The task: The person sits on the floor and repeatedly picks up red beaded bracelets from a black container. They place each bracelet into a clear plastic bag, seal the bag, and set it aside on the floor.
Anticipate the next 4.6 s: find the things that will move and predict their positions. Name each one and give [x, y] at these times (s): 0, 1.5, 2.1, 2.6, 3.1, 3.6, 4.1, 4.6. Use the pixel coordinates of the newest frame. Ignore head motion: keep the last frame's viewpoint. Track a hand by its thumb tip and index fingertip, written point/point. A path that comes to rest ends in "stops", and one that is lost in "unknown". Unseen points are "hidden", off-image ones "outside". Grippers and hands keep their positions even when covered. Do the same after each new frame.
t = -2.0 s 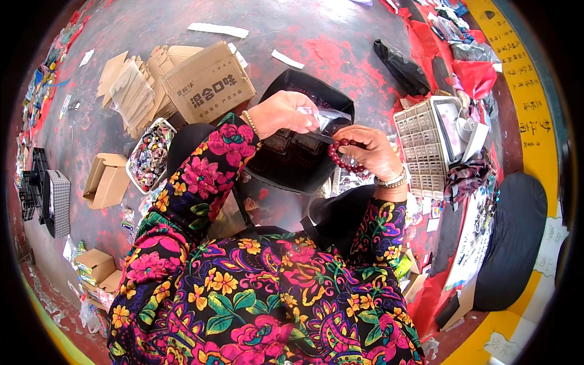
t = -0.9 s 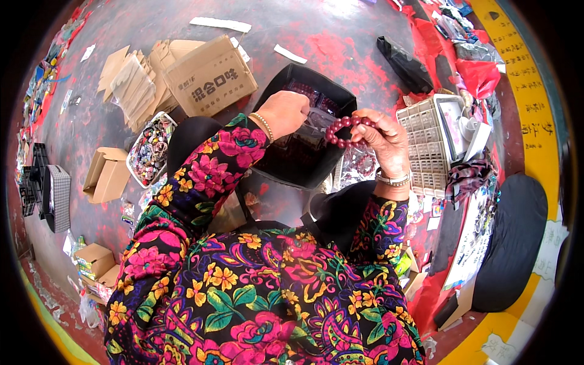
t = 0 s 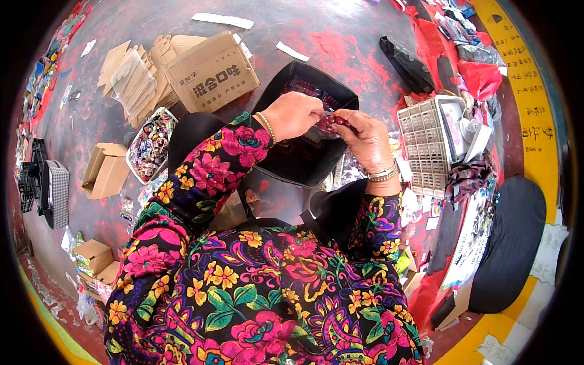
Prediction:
red beaded bracelet: [336, 124] [323, 131] [326, 119] [334, 116] [326, 123] [324, 120] [328, 122] [318, 104]
clear plastic bag: [322, 129] [324, 119] [328, 120] [332, 108] [326, 112] [327, 107] [328, 109] [327, 102]
left hand: [319, 116]/[318, 113] [318, 81]/[322, 88] [318, 91]/[325, 99] [323, 106]/[326, 106] [316, 80]/[328, 79] [309, 75]/[326, 77] [309, 76]/[320, 74] [313, 82]/[324, 84]
right hand: [338, 126]/[339, 115] [351, 109]/[342, 110] [359, 102]/[349, 102] [362, 101]/[353, 100] [351, 106]/[341, 107] [355, 104]/[345, 101] [356, 104]/[349, 104] [355, 101]/[357, 93]

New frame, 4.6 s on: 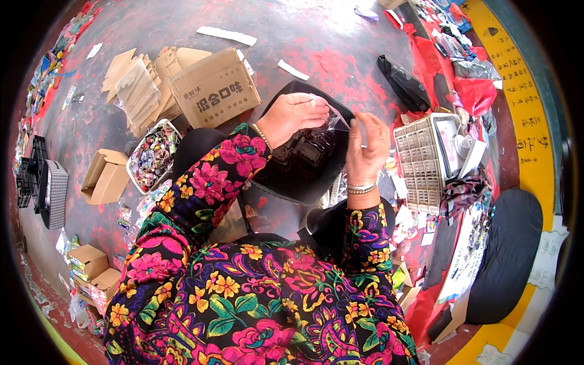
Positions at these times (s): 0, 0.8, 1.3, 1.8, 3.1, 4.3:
red beaded bracelet: [319, 123] [319, 143] [320, 145] [319, 140] [318, 137] [323, 139]
clear plastic bag: [328, 121] [319, 142] [321, 142] [330, 136] [330, 133] [337, 135]
left hand: [316, 102]/[326, 104] [323, 127]/[329, 123] [325, 130]/[333, 123] [324, 124]/[331, 122] [323, 115]/[331, 118] [327, 120]/[335, 121]
right hand: [355, 121]/[358, 114] [331, 128]/[333, 119] [336, 126]/[337, 124] [366, 120]/[367, 119] [420, 246]/[420, 245] [441, 227]/[441, 223]

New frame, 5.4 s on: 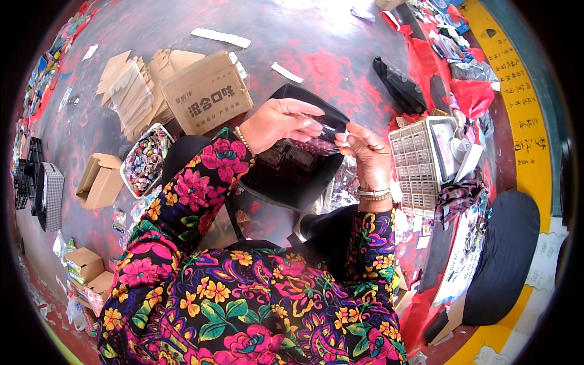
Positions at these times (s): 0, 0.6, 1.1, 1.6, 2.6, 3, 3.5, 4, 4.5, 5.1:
red beaded bracelet: [315, 144] [312, 143] [306, 139] [312, 148] [312, 143] [310, 149] [319, 157] [313, 150] stops
clear plastic bag: [318, 137] [316, 138] [316, 132] [314, 146] [317, 142] [314, 145] [319, 153] [317, 148] [318, 140] [317, 141]
left hand: [309, 117]/[320, 116] [302, 109]/[313, 115] [311, 120]/[320, 106] [316, 133]/[327, 120] [313, 125]/[317, 127] [311, 118]/[317, 122] [316, 147]/[319, 131] [309, 139]/[307, 137] [309, 118]/[313, 121] [313, 123]/[317, 124]
right hand: [352, 135]/[348, 128] [354, 140]/[349, 140] [362, 139]/[357, 135] [323, 145]/[330, 139] [346, 145]/[345, 143] [351, 139]/[347, 137] [325, 147]/[327, 144] [336, 144]/[336, 142] [360, 135]/[354, 136] [358, 131]/[353, 133]

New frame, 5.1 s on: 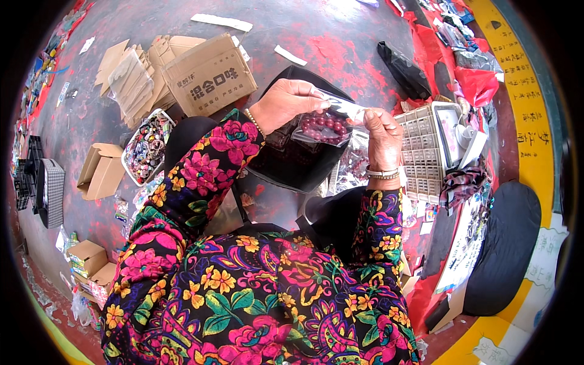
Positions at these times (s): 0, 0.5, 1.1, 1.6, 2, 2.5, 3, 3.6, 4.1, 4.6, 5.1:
red beaded bracelet: [323, 128] [319, 126] [323, 127] [323, 130] [325, 128] [324, 128] [320, 124] [324, 127] [331, 126] [333, 116] [318, 94]
clear plastic bag: [327, 121] [322, 121] [326, 121] [326, 125] [327, 123] [327, 122] [325, 116] [330, 120] [336, 118] [335, 104] [316, 89]
left hand: [323, 104]/[326, 104] [322, 105]/[325, 106] [320, 102]/[327, 105] [318, 111]/[322, 111] [322, 109]/[325, 110] [318, 110]/[326, 110] [319, 97]/[324, 105] [320, 101]/[326, 105] [319, 101]/[330, 93] [321, 106]/[328, 109] [309, 89]/[319, 85]
right hand: [367, 113]/[362, 115] [353, 115]/[353, 115] [364, 115]/[356, 116] [358, 117]/[351, 118] [357, 116]/[350, 117] [359, 116]/[353, 116] [361, 112]/[354, 112] [365, 109]/[356, 112] [370, 106]/[357, 108] [377, 101]/[361, 95] [340, 112]/[332, 113]

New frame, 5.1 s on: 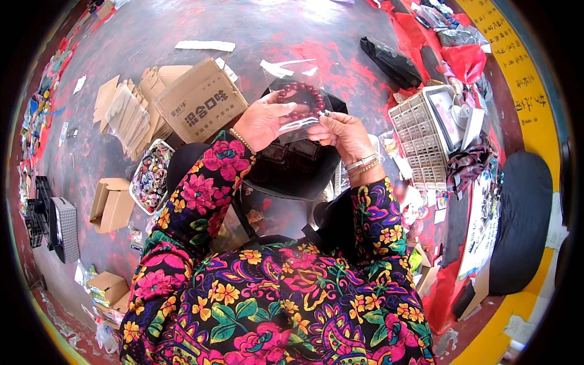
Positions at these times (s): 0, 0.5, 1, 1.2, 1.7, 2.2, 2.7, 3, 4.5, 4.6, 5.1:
red beaded bracelet: [300, 103] [304, 103] [313, 105] [320, 100] [314, 103] [317, 98] [311, 99] [315, 100] [296, 94] [293, 90] [315, 100]
clear plastic bag: [297, 99] [305, 98] [317, 94] [318, 94] [318, 92] [320, 88] [313, 98] [318, 100] [297, 117] [297, 113] [307, 129]
left hand: [290, 100]/[300, 94] [288, 109]/[302, 92] [300, 113]/[312, 101] [291, 101]/[301, 96] [288, 105]/[293, 102] [292, 104]/[297, 99] [291, 107]/[296, 107] [292, 102]/[299, 106] [283, 90]/[297, 90] [281, 90]/[294, 90] [297, 102]/[313, 107]
right hand: [324, 116]/[318, 118] [321, 124]/[315, 127] [317, 128]/[312, 129] [324, 125]/[318, 124] [320, 128]/[315, 127] [321, 123]/[315, 123] [324, 121]/[317, 119] [328, 118]/[322, 117] [318, 132]/[319, 143] [324, 122]/[323, 130] [343, 105]/[332, 116]

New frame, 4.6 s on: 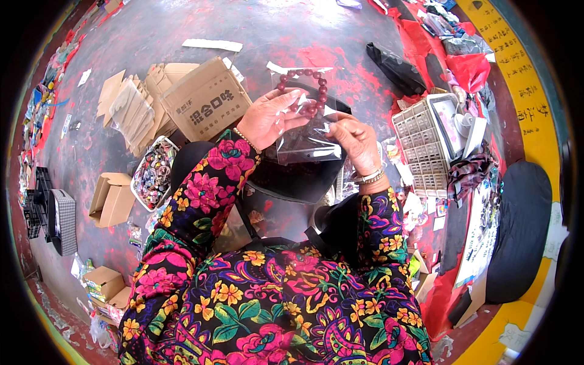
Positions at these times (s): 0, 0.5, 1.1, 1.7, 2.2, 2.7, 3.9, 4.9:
red beaded bracelet: [302, 93] [324, 104] [325, 127] [313, 138] [327, 114] [323, 115] [407, 180] [368, 188]
clear plastic bag: [306, 116] [315, 133] [315, 134] [311, 137] [322, 118] [320, 121] [406, 177] [368, 187]
left hand: [291, 92]/[303, 93] [306, 105]/[321, 111] [314, 112]/[327, 116] [301, 104]/[312, 112] [301, 107]/[312, 107] [301, 111]/[310, 111] [296, 97]/[310, 98] [292, 108]/[304, 109]
right hand: [332, 126]/[330, 134] [351, 110]/[340, 121] [354, 111]/[343, 108] [341, 109]/[329, 110] [347, 110]/[340, 111] [346, 112]/[340, 114] [411, 189]/[410, 189] [360, 202]/[365, 203]

